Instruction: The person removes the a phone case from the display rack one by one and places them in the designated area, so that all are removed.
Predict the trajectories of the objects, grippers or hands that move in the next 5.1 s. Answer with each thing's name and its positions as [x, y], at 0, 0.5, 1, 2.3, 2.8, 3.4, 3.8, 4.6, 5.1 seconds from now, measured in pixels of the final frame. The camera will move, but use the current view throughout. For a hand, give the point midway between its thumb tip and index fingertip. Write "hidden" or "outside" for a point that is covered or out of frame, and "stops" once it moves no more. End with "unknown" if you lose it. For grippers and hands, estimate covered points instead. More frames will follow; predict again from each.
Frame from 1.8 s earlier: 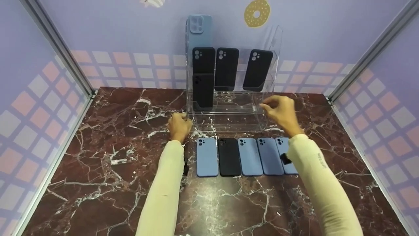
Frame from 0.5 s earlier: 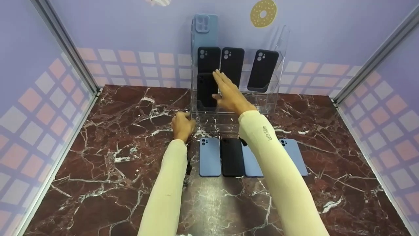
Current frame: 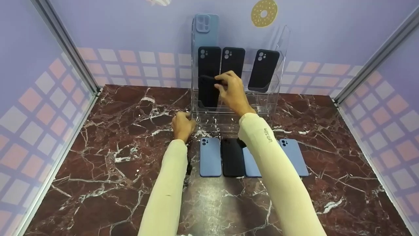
black phone case: [208, 91] [211, 89] [238, 98] [319, 153] [316, 156] stops
right hand: [214, 80] [221, 76] [253, 82] [325, 131] [318, 133] [316, 133] [315, 134] [303, 122] [274, 116]

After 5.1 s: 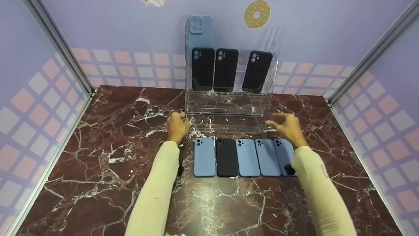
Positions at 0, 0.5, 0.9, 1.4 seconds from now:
left hand: [185, 117] [186, 115] [202, 92] [243, 66]

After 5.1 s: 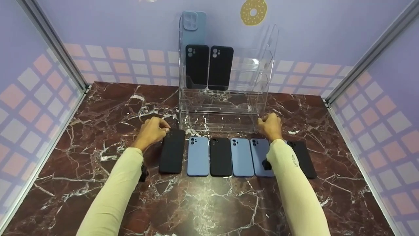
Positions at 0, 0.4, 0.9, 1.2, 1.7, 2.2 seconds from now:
left hand: [166, 126] [169, 128] [170, 130] [168, 130] [172, 111] [203, 68]

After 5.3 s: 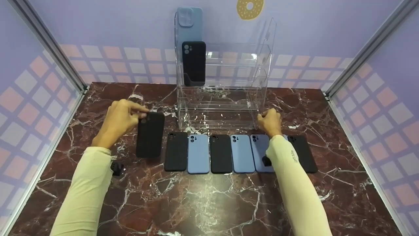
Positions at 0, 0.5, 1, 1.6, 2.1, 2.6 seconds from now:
black phone case: [150, 134] [149, 148] [154, 150] stops
left hand: [144, 110] [144, 122] [149, 125] [150, 127] [149, 87] [177, 50]

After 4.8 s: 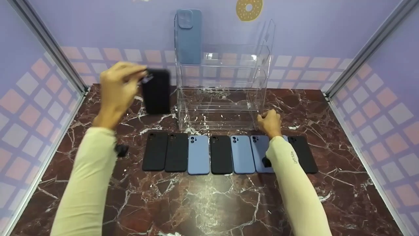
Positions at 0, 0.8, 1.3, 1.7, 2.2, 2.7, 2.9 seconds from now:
black phone case: [156, 91] [124, 145] [131, 148] stops
left hand: [143, 68] [120, 119] [128, 123] [130, 125] [130, 126] [133, 98] [139, 72]

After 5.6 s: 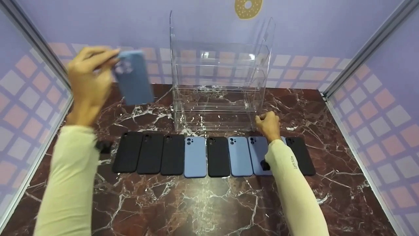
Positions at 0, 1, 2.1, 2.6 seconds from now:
light blue phone case with camera cover: [134, 77] [95, 146] [104, 150] [104, 152]
left hand: [116, 51] [92, 120] [103, 125] [104, 125]

